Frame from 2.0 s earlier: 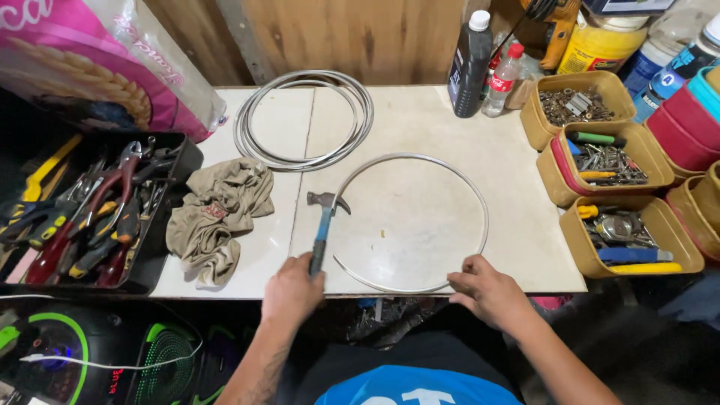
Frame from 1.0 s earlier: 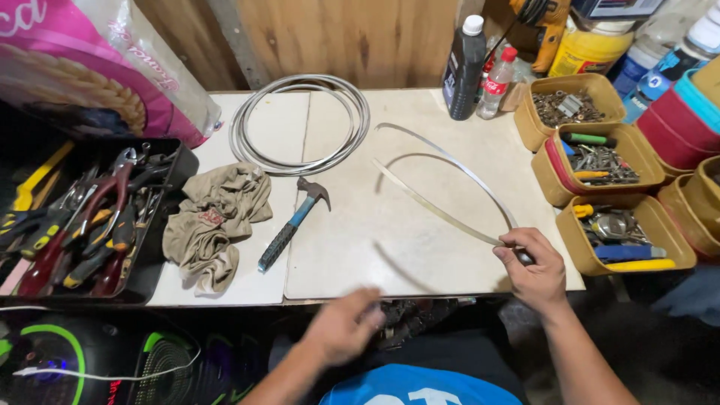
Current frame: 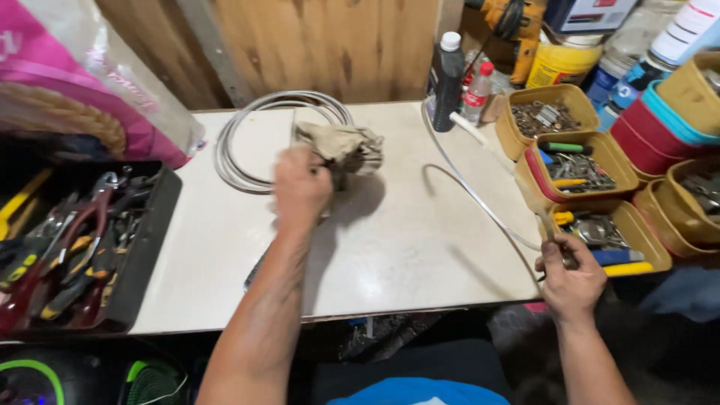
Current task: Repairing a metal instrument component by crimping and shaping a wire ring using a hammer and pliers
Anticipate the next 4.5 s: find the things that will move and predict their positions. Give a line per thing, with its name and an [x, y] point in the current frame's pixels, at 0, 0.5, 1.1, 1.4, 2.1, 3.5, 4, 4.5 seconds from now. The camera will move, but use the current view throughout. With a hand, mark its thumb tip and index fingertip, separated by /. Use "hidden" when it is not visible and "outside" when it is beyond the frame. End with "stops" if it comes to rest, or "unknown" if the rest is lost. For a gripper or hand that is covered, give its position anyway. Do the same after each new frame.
beige cloth rag: [338, 152] [424, 234] [285, 305] [385, 259] [188, 393] [193, 255] stops
open silver metal ring: [495, 186] [542, 154] [475, 181] [502, 169] [509, 169] [415, 246] [412, 243] [391, 213]
stubby red and black screwdriver: [567, 260] [560, 265] [551, 270] [562, 281] [547, 282] hidden hidden hidden
left hand: [318, 172]/[312, 149] [425, 282]/[413, 244] [267, 307]/[268, 301] [422, 270]/[396, 233] [255, 358]/[253, 360] [295, 284]/[282, 264] [355, 288]/[338, 290] [395, 280]/[396, 266]
right hand: [548, 240]/[551, 239] [589, 237]/[596, 238] [559, 229]/[563, 226] [570, 236]/[577, 234] [546, 240]/[555, 237] [489, 240]/[488, 248] [476, 281]/[478, 270] [411, 356]/[406, 327]

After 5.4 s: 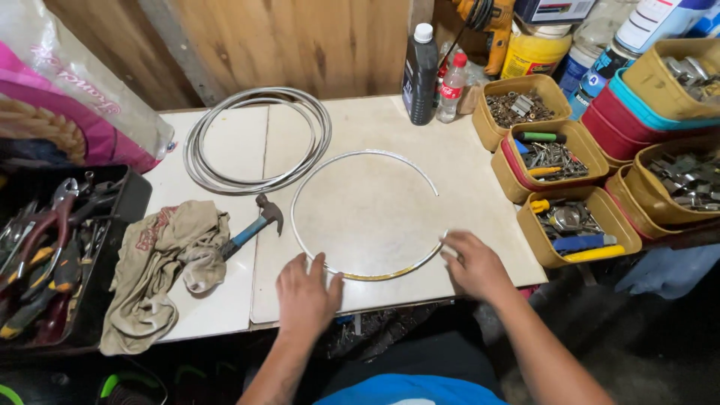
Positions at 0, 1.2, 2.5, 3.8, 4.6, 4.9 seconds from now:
claw hammer with blue and black handle: [245, 235] [245, 235] [240, 176] [387, 246] [394, 253] [392, 253]
stubby red and black screwdriver: hidden [424, 244] [409, 253] [405, 257] stops
left hand: [340, 274]/[323, 254] [284, 335]/[278, 319] [256, 189]/[248, 187] [386, 265]/[387, 242] [388, 272]/[391, 253] [386, 272]/[389, 253]
right hand: [445, 257]/[440, 240] [412, 256]/[417, 232] [408, 262]/[411, 236] [400, 266]/[404, 244] stops

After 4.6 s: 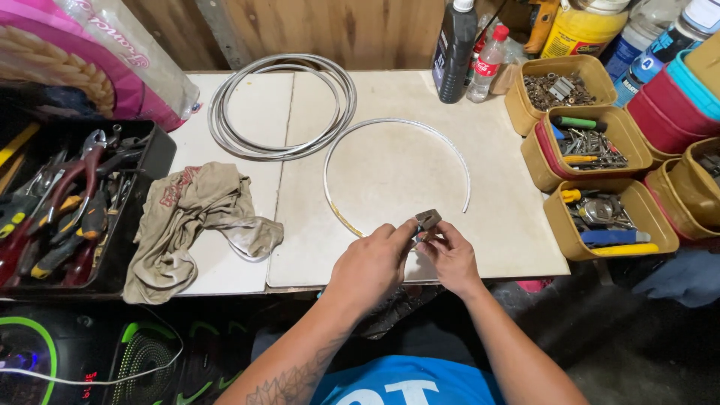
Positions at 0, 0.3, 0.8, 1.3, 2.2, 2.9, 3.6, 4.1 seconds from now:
claw hammer with blue and black handle: [416, 227] [414, 227] [420, 219] [403, 215] [410, 238] [409, 225] [413, 232] [412, 235]
left hand: [409, 246]/[412, 227] [406, 246]/[410, 228] [408, 248]/[418, 221] [400, 236]/[403, 213] [402, 255]/[405, 236] [403, 247]/[406, 226] [405, 253]/[410, 229] [404, 254]/[409, 231]

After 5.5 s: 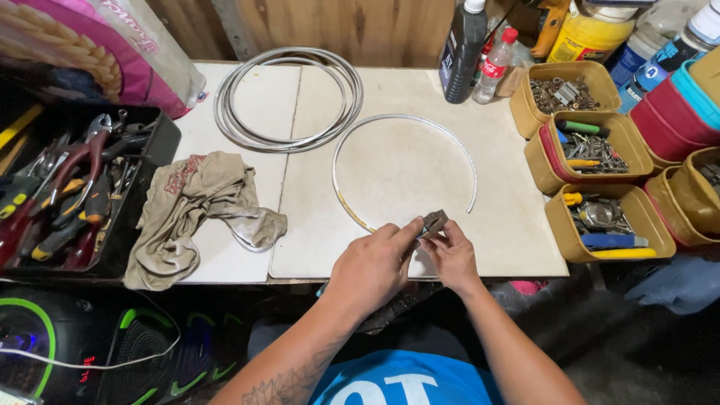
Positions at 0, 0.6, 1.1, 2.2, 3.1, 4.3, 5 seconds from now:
claw hammer with blue and black handle: [423, 230] [419, 229] [424, 225] [422, 227] [432, 226] [327, 241] [318, 252]
stubby red and black screwdriver: hidden hidden [426, 235] hidden hidden [429, 225] [440, 230]
left hand: [412, 248]/[418, 227] [409, 241]/[415, 222] [411, 245]/[420, 223] [412, 243]/[418, 224] [417, 246]/[426, 225] [309, 235]/[306, 214] [237, 230]/[208, 210]

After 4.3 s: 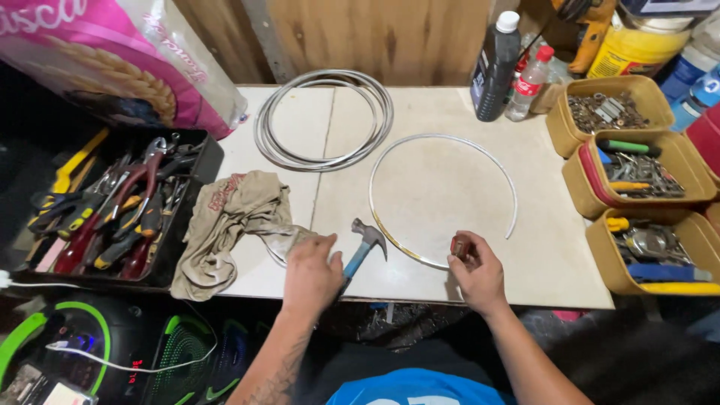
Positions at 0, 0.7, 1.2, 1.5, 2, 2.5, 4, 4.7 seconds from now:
claw hammer with blue and black handle: [356, 261] [347, 272] [347, 272] [350, 267] [291, 237] [282, 246] stops
beige cloth rag: [236, 223] [233, 237] [269, 243] [229, 215] stops
open silver metal ring: [443, 202] [443, 202] [443, 202] [443, 202] [423, 202] [427, 193] stops
stubby red and black screwdriver: [460, 249] [472, 253] [514, 247] [507, 253] [456, 239] [461, 243] [455, 244] [452, 245]
left hand: [339, 255]/[337, 235] [271, 249]/[246, 229] [259, 250]/[258, 232] [330, 271]/[316, 249] [298, 254]/[284, 240] [397, 264]/[395, 255] [399, 249]/[397, 242] [398, 250]/[397, 242]
right hand: [449, 258]/[460, 234] [461, 262]/[465, 243] [503, 254]/[510, 235] [491, 260]/[508, 239] [451, 250]/[459, 227] [452, 252]/[461, 226] [444, 255]/[452, 233] [444, 256]/[448, 236]

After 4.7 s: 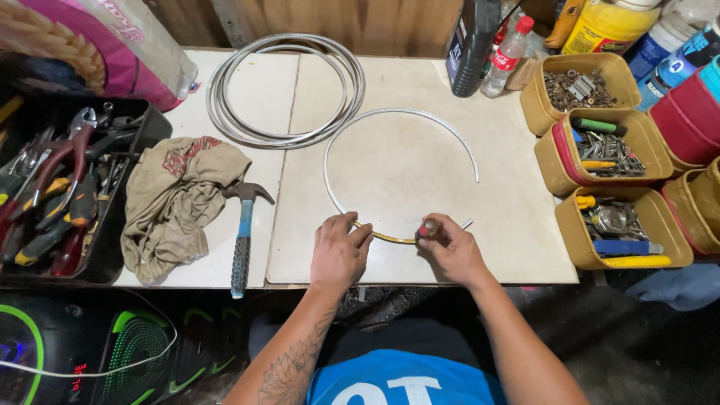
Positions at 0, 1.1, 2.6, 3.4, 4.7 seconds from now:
claw hammer with blue and black handle: [243, 236] [243, 236] [249, 216] [420, 239] [303, 239]
left hand: [371, 236]/[370, 228] [372, 236]/[370, 229] [268, 244]/[248, 223] [402, 276]/[409, 235] [399, 254]/[396, 235]
right hand: [418, 241]/[422, 221] [416, 237]/[422, 216] [410, 244]/[416, 228] [414, 243]/[418, 232] [419, 218]/[412, 217]

